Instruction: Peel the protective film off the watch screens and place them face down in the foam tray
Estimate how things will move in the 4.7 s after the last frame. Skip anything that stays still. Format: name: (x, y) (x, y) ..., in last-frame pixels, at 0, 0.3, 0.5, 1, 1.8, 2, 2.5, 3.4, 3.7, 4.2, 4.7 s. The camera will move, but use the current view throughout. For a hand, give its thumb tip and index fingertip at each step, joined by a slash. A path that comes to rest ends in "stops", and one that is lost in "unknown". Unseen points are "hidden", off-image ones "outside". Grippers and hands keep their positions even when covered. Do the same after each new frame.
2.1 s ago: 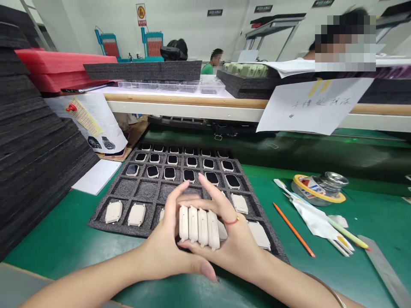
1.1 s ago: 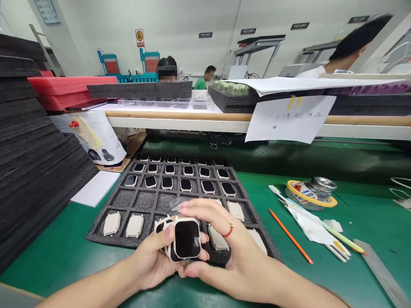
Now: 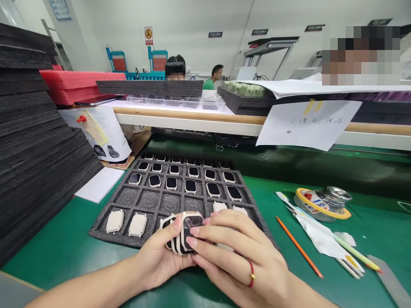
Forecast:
cream smartwatch body: (192, 233) (196, 239) (195, 234) (193, 203) (191, 205) stops
cream smartwatch body: (179, 234) (182, 234) (177, 234) (197, 249) (187, 237) (188, 234) (189, 244) (189, 244) (190, 243) (190, 235) (172, 200)
cream smartwatch body: (171, 234) (172, 226) (169, 224) (183, 240) (173, 239) (176, 238) (175, 245) (176, 246) (177, 243) (174, 244) (191, 257)
cream smartwatch body: (164, 229) (165, 226) (163, 222) (176, 237) (168, 241) (170, 241) (169, 245) (169, 247) (170, 232) (174, 239) (178, 245)
clear protective film: hidden hidden hidden hidden hidden hidden (196, 208) (189, 245) hidden hidden hidden
left hand: (183, 218)/(197, 220) (190, 221)/(197, 223) (187, 217)/(192, 219) (204, 240)/(208, 236) (183, 209)/(197, 232) (184, 208)/(197, 229) (185, 213)/(201, 233) (183, 213)/(201, 237) (186, 217)/(194, 242) (182, 213)/(199, 237) (204, 259)/(205, 252)
right hand: (202, 255)/(191, 244) (188, 258)/(188, 217) (193, 251)/(192, 213) (197, 209)/(194, 192) (187, 264)/(193, 244) (191, 245)/(195, 244) (197, 258)/(204, 218) (210, 277)/(186, 267) (185, 266)/(183, 220) (192, 252)/(187, 215) (173, 208)/(171, 191)

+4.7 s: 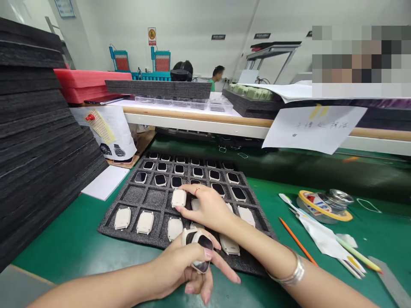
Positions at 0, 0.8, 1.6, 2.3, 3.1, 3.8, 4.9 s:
cream smartwatch body: (202, 252) (198, 232) (197, 232) (199, 231) (201, 238) (194, 193) (155, 197)
cream smartwatch body: (189, 241) (185, 239) (185, 233) (186, 234) (187, 227) (198, 242) (197, 231)
clear protective film: hidden hidden (191, 208) (203, 230) hidden hidden hidden
left hand: (216, 254)/(215, 249) (194, 206)/(206, 228) (191, 202)/(213, 223) (194, 203)/(211, 223) (200, 211)/(209, 233) (225, 237)/(218, 255) (195, 208)/(204, 229)
right hand: (181, 206)/(178, 189) (199, 242)/(206, 242) (199, 248)/(198, 212) (240, 249)/(211, 242) (197, 258)/(195, 216) (192, 203)/(190, 187) (199, 241)/(203, 241)

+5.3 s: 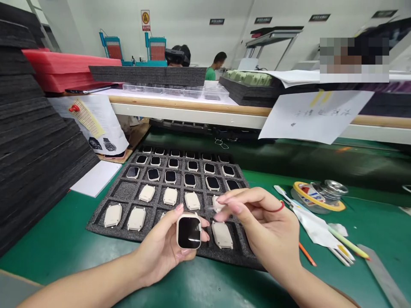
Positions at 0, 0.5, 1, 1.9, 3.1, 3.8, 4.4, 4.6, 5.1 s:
cream smartwatch body: (189, 233) (190, 231) (189, 227) (155, 181) hidden (126, 190) stops
cream smartwatch body: (190, 180) (190, 180) (190, 180) (190, 180) (174, 172) (171, 174) (172, 175) (184, 181) (197, 222)
cream smartwatch body: (170, 176) (170, 176) (170, 176) (170, 176) (170, 176) (167, 178) (166, 176) (174, 181) (184, 219)
cream smartwatch body: (153, 175) (153, 175) (153, 175) hidden (150, 174) (152, 173) (153, 172) (157, 174) (176, 219)
cream smartwatch body: (132, 172) (132, 172) (132, 172) hidden hidden (126, 174) (149, 175) (151, 174) (169, 218)
clear protective film: (213, 210) (201, 215) (192, 222) hidden hidden hidden hidden hidden hidden
left hand: (186, 203)/(205, 225) (186, 204)/(198, 227) (187, 203)/(197, 227) (155, 176)/(156, 173) (153, 167)/(148, 167) (131, 182)/(127, 177) (163, 176)/(155, 173) (165, 168)/(158, 169) (183, 193)/(191, 203)
right hand: (226, 199)/(228, 207) (211, 232)/(203, 230) (198, 249)/(189, 240) (196, 223)/(194, 191) (172, 179)/(171, 170) (168, 182)/(167, 172) (167, 181)/(168, 169) (181, 190)/(175, 172) (205, 232)/(182, 197)

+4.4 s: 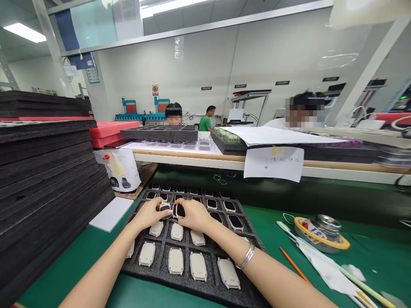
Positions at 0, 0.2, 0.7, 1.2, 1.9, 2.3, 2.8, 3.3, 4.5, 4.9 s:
cream smartwatch body: (180, 210) (191, 216) (203, 251) (213, 252) (216, 253) (216, 254) (217, 255) (211, 260) (218, 259) (217, 259)
cream smartwatch body: (175, 211) (182, 215) (192, 249) (205, 251) (209, 253) (210, 254) (210, 256) (203, 260) (211, 259) (209, 258)
cream smartwatch body: (165, 206) (170, 207) (185, 246) (198, 247) (202, 248) (202, 249) (201, 249) (194, 254) (202, 252) (200, 251)
cream smartwatch body: (161, 210) (165, 207) (180, 245) (192, 246) (195, 248) (195, 248) (194, 248) (187, 253) (194, 249) (192, 248)
left hand: (172, 211)/(166, 208) (175, 202)/(170, 204) (190, 225)/(198, 235) (196, 228)/(209, 240) (197, 229)/(206, 249) (197, 231)/(206, 250) (220, 282)/(213, 253) (221, 283)/(214, 250) (207, 256)/(209, 240) (207, 256)/(208, 242)
right hand: (176, 216)/(177, 205) (188, 224)/(183, 207) (210, 261)/(189, 226) (192, 271)/(190, 219) (192, 270)/(197, 214) (193, 270)/(198, 215) (197, 274)/(199, 216) (207, 275)/(200, 216) (194, 275)/(192, 237) (196, 272)/(192, 228)

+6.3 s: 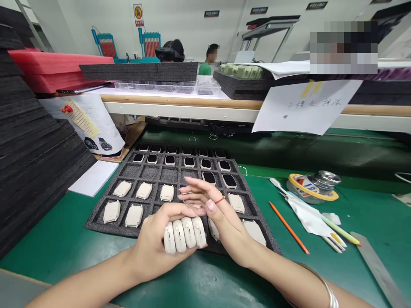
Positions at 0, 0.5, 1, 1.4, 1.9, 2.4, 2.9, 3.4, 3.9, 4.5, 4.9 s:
cream smartwatch body: (200, 233) (203, 227) (188, 215) (185, 218) (182, 227) (181, 225) (182, 223) (187, 219) (186, 210) (187, 176) (187, 176)
cream smartwatch body: (189, 233) (194, 229) (177, 219) (171, 220) (166, 228) (166, 226) (169, 226) (171, 220) (173, 225) (181, 217) (176, 223)
cream smartwatch body: (180, 236) (186, 232) (169, 219) (165, 221) (160, 229) (160, 229) (161, 228) (163, 225) (166, 228) (170, 222) (163, 227)
cream smartwatch body: (170, 238) (177, 237) (162, 217) (160, 220) (155, 227) (155, 228) (155, 227) (157, 227) (160, 230) (162, 227) (158, 231)
clear protective film: hidden hidden hidden (202, 203) (179, 199) (199, 203) (183, 220) hidden hidden hidden hidden
left hand: (200, 244)/(193, 215) (203, 251)/(200, 209) (183, 203)/(193, 209) (177, 203)/(189, 207) (169, 204)/(193, 215) (171, 203)/(188, 205) (171, 203)/(185, 206) (172, 196)/(187, 205) (175, 198)/(189, 205) (174, 198)/(186, 205) (173, 196)/(183, 217)
right hand: (206, 201)/(187, 180) (175, 256)/(179, 183) (180, 237)/(181, 186) (210, 199)/(213, 208) (177, 250)/(180, 205) (213, 218)/(208, 221) (189, 252)/(177, 242) (181, 237)/(183, 200) (186, 215)/(182, 187) (189, 179)/(185, 172) (180, 225)/(184, 228)

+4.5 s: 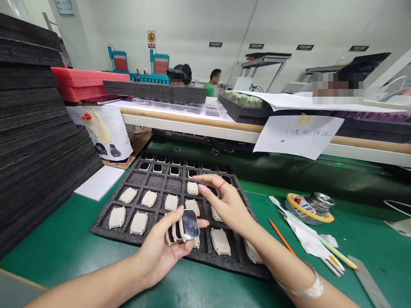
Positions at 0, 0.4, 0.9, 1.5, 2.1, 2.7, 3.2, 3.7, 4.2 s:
cream smartwatch body: (189, 225) (188, 229) (187, 232) (184, 225) (187, 226) (191, 232) (192, 225) (181, 180) (169, 182)
cream smartwatch body: (178, 230) (175, 233) (174, 234) (171, 227) (175, 231) (180, 231) (176, 232) (186, 235) (190, 229)
cream smartwatch body: (170, 234) (170, 236) (169, 236) (166, 229) (169, 233) (173, 222) (175, 226) (176, 229) (178, 232)
clear protective film: hidden hidden (205, 186) (195, 216) (188, 223) hidden hidden hidden hidden
left hand: (183, 206)/(194, 214) (184, 204)/(192, 225) (185, 204)/(198, 220) (182, 200)/(192, 215) (184, 204)/(194, 220) (188, 207)/(194, 229) (186, 203)/(193, 217) (198, 222)/(196, 226) (191, 211)/(195, 222)
right hand: (198, 189)/(193, 182) (191, 232)/(195, 234) (218, 193)/(220, 193) (210, 223)/(202, 222) (203, 247)/(186, 245) (184, 246)/(184, 207) (191, 240)/(190, 204) (179, 185)/(179, 172) (189, 203)/(184, 189)

